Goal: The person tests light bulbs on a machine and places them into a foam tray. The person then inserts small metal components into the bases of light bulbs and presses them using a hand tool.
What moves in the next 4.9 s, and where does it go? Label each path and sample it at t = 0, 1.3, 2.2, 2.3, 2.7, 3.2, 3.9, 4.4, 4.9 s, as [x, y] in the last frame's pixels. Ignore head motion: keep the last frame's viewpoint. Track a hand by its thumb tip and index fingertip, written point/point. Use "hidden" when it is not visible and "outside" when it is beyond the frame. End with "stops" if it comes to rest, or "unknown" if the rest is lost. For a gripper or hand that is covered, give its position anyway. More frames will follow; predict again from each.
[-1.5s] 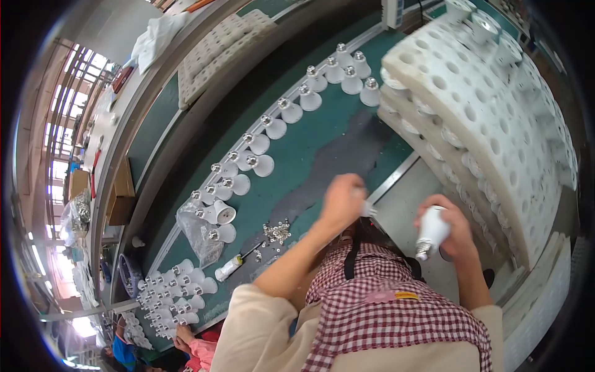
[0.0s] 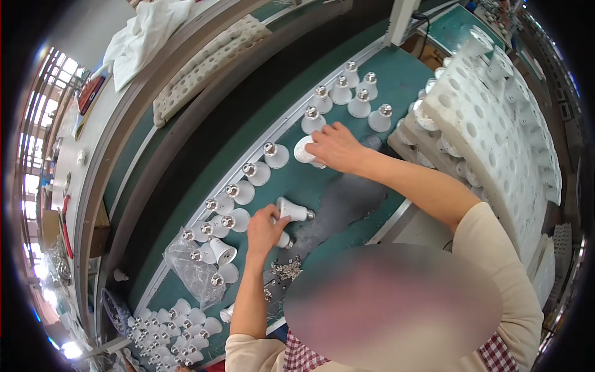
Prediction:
white LED bulb: [319, 162] hidden [505, 294] [523, 266] [540, 205] [555, 207] hidden hidden hidden
white LED bulb: [282, 240] hidden hidden hidden hidden [542, 153] hidden hidden hidden
white LED bulb: [293, 210] [452, 249] [479, 258] [505, 278] [551, 174] [545, 173] stops
white LED bulb: [306, 149] [456, 255] [531, 268] [546, 242] [548, 190] [559, 201] hidden hidden hidden
white LED bulb: [380, 118] hidden hidden hidden hidden hidden [381, 118] [376, 117] [434, 245]
left hand: [286, 222]/[275, 220] [443, 259]/[453, 236] [470, 272]/[480, 265] [498, 286]/[512, 270] [546, 184]/[558, 173] [557, 185]/[567, 171] [268, 226]/[251, 208] [266, 204]/[248, 182] [260, 195]/[239, 185]
right hand: [320, 157]/[315, 151] [453, 268]/[463, 250] [531, 288]/[547, 271] [546, 261]/[559, 244] [554, 199]/[560, 184] [569, 209]/[575, 204] [358, 130]/[373, 112] [361, 123]/[371, 113] [436, 258]/[445, 235]

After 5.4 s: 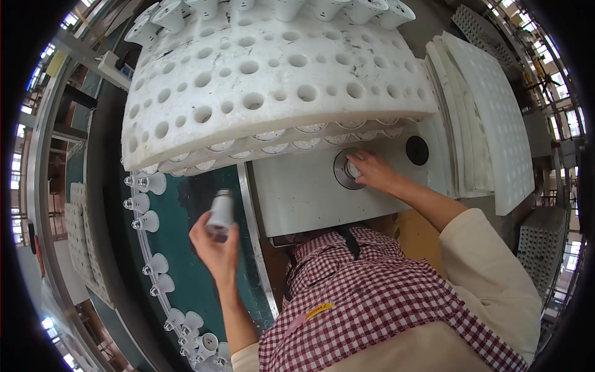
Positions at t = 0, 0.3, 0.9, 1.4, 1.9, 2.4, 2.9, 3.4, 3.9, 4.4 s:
white LED bulb: [353, 167] [351, 168] [396, 162] [432, 156] [330, 207] [213, 280] [207, 282] [267, 239] [387, 190] hidden
white LED bulb: [220, 214] [292, 203] [353, 160] [351, 157] [264, 241] [178, 294] [192, 304] [173, 275] [173, 259] [194, 262]
white LED bulb: [163, 285] [163, 285] [163, 285] [163, 285] [163, 285] [164, 284] [180, 280] [228, 222] [361, 167] [355, 168]
white LED bulb: [156, 265] [156, 265] [156, 265] [156, 265] [156, 265] [156, 265] [156, 265] [158, 258] [172, 242] [183, 231]
left hand: [233, 226]/[208, 213] [297, 216]/[282, 194] [356, 178]/[363, 159] [354, 171]/[359, 158] [242, 237]/[241, 233] [161, 287]/[155, 288] [167, 294]/[168, 280] [160, 262]/[145, 252] [162, 246]/[149, 237] [184, 247]/[181, 248]
right hand: [358, 180]/[350, 155] [358, 181]/[350, 157] [402, 176]/[407, 148] [448, 174]/[456, 144] [323, 200]/[304, 197] [179, 280]/[183, 278] [181, 287]/[172, 268] [234, 231]/[226, 205] [369, 178]/[366, 152] [362, 178]/[354, 155]

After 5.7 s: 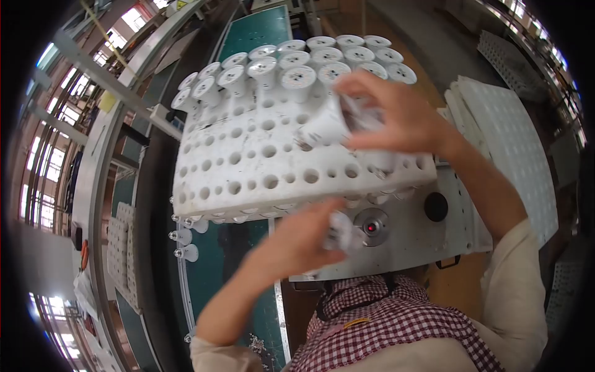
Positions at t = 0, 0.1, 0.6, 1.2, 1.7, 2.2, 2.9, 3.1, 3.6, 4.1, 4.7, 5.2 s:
white LED bulb: [381, 160] [322, 120] [260, 79] [262, 90] stops
white LED bulb: [242, 241] [246, 232] [177, 133] [181, 119] [178, 122] stops
white LED bulb: [330, 123] [267, 96] [227, 97] stops
white LED bulb: [341, 232] [254, 182] [192, 107] [203, 110] stops
white LED bulb: hidden hidden hidden hidden [196, 220] [219, 311] [240, 280] [274, 263] [312, 252] [369, 221] [368, 217] [199, 252]
white LED bulb: [187, 252] [187, 252] [187, 252] [187, 252] [187, 252] [187, 252] [316, 246] [373, 231] [370, 226] [405, 223] [409, 221] [306, 274]
left hand: [341, 256]/[342, 205] [263, 215]/[245, 164] [199, 117]/[197, 95] [168, 96]/[161, 90] [210, 223]/[202, 217] [226, 309]/[223, 306] [250, 291]/[233, 279] [278, 274]/[268, 258] [315, 263]/[303, 246] [372, 233]/[379, 217] [380, 235]/[381, 214] [184, 243]/[173, 239]
right hand: [352, 143]/[337, 87] [280, 112]/[265, 75] [236, 109]/[227, 90] [280, 181]/[265, 157] [315, 257]/[312, 253] [199, 266]/[189, 259] [320, 263]/[314, 235] [379, 245]/[379, 219] [371, 241]/[369, 216] [404, 237]/[411, 209] [420, 237]/[427, 202] [303, 261]/[294, 254]

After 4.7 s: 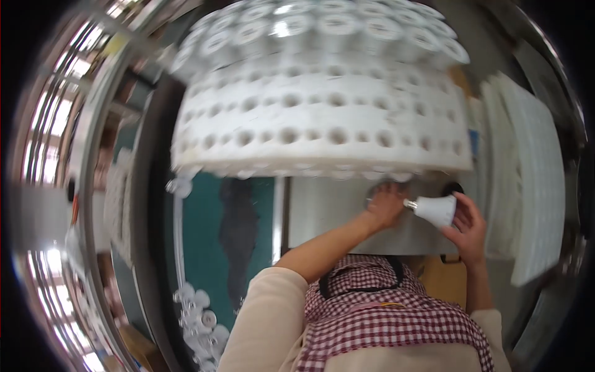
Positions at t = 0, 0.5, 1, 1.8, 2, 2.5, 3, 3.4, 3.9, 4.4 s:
white LED bulb: [386, 193] [200, 204] [208, 231] [209, 229] [209, 228] [209, 227] hidden hidden hidden [344, 22]
white LED bulb: [433, 209] [316, 248] [248, 240] [334, 252] [380, 244] [412, 231] [426, 245] [439, 260] [489, 167] [458, 53]
white LED bulb: hidden [179, 188] [214, 206] [321, 218] [365, 208] [394, 204] [385, 203] [435, 225] [474, 111] [427, 67]
white LED bulb: [186, 169] [186, 169] [186, 169] [199, 179] [210, 194] [213, 203] [322, 214] [386, 198] [419, 212] [386, 53]
left hand: [395, 215]/[399, 193] [182, 196]/[171, 190] [191, 213]/[194, 205] [205, 187]/[203, 175] [214, 206]/[211, 188] [208, 209]/[201, 213] [318, 228]/[314, 196] [390, 209]/[399, 196] [412, 230]/[426, 204] [383, 73]/[396, 41]
right hand: [442, 230]/[455, 194] [313, 233]/[304, 224] [223, 225]/[228, 209] [318, 235]/[325, 206] [368, 228]/[378, 197] [398, 217]/[399, 189] [390, 218]/[390, 190] [436, 243]/[451, 211] [489, 141]/[493, 94] [439, 75]/[444, 45]

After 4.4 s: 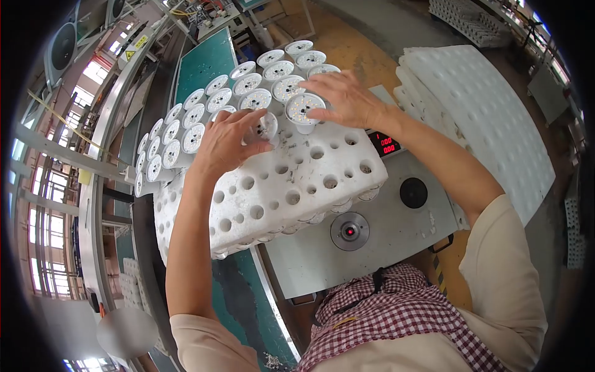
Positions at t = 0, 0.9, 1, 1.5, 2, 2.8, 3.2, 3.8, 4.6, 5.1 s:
white LED bulb: [223, 118] hidden hidden hidden hidden [229, 149] stops
white LED bulb: [324, 78] hidden hidden hidden hidden [344, 99] stops
white LED bulb: hidden outside outside outside [238, 314] [324, 248] [344, 228] [274, 303] outside outside
white LED bulb: hidden [227, 371] [227, 371] [223, 362] [321, 257] [340, 229] [371, 237] [263, 295] [241, 368] [218, 329]
white LED bulb: hidden outside outside outside hidden hidden hidden hidden outside [218, 337]
left hand: [262, 148]/[262, 113] outside outside outside [258, 315]/[236, 302] [334, 255]/[324, 234] [358, 231]/[358, 223] [276, 286]/[269, 284] outside outside
right hand: [309, 117]/[304, 84] [243, 363]/[232, 364] [240, 367]/[229, 370] [237, 370]/[231, 366] [335, 266]/[329, 241] [347, 240]/[342, 214] [384, 248]/[384, 216] [272, 285]/[262, 272] outside [232, 341]/[229, 340]

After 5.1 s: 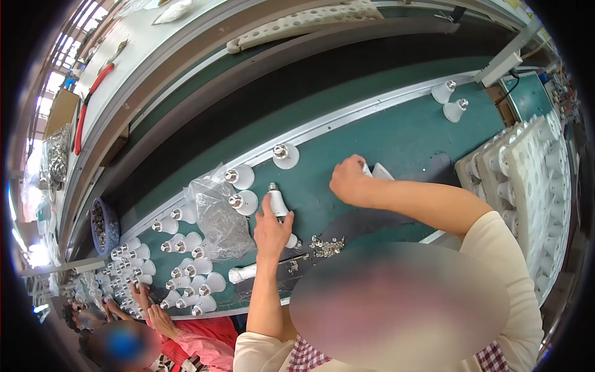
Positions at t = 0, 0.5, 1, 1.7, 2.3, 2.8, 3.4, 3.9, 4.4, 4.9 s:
white LED bulb: [292, 241] [294, 238] [367, 237] [436, 273] hidden hidden [542, 151] [553, 134] [541, 131] [541, 131]
white LED bulb: [382, 173] [416, 236] [426, 266] [435, 305] [439, 333] [454, 340] [527, 192] [540, 199] stops
white LED bulb: [276, 202] [287, 205] [393, 208] [462, 262] [467, 285] [463, 285] [558, 164] [552, 163] stops
white LED bulb: [362, 169] [396, 213] [459, 245] [462, 289] [481, 323] [498, 329] [551, 185] [558, 199] [557, 198] hidden
left hand: [294, 215]/[273, 197] [298, 222]/[274, 200] [393, 229]/[393, 195] [458, 271]/[472, 253] [465, 293]/[472, 292] [462, 296]/[467, 294] [555, 174]/[565, 166] [561, 152]/[564, 130] [529, 88]/[522, 73] [441, 92]/[442, 85]
right hand: [361, 194]/[352, 182] [412, 231]/[416, 200] [459, 267]/[474, 244] [457, 300]/[472, 287] [477, 333]/[493, 326] [493, 343]/[511, 335] [557, 215]/[564, 196] [559, 228]/[576, 216] [509, 295]/[518, 288] [460, 309]/[462, 304]

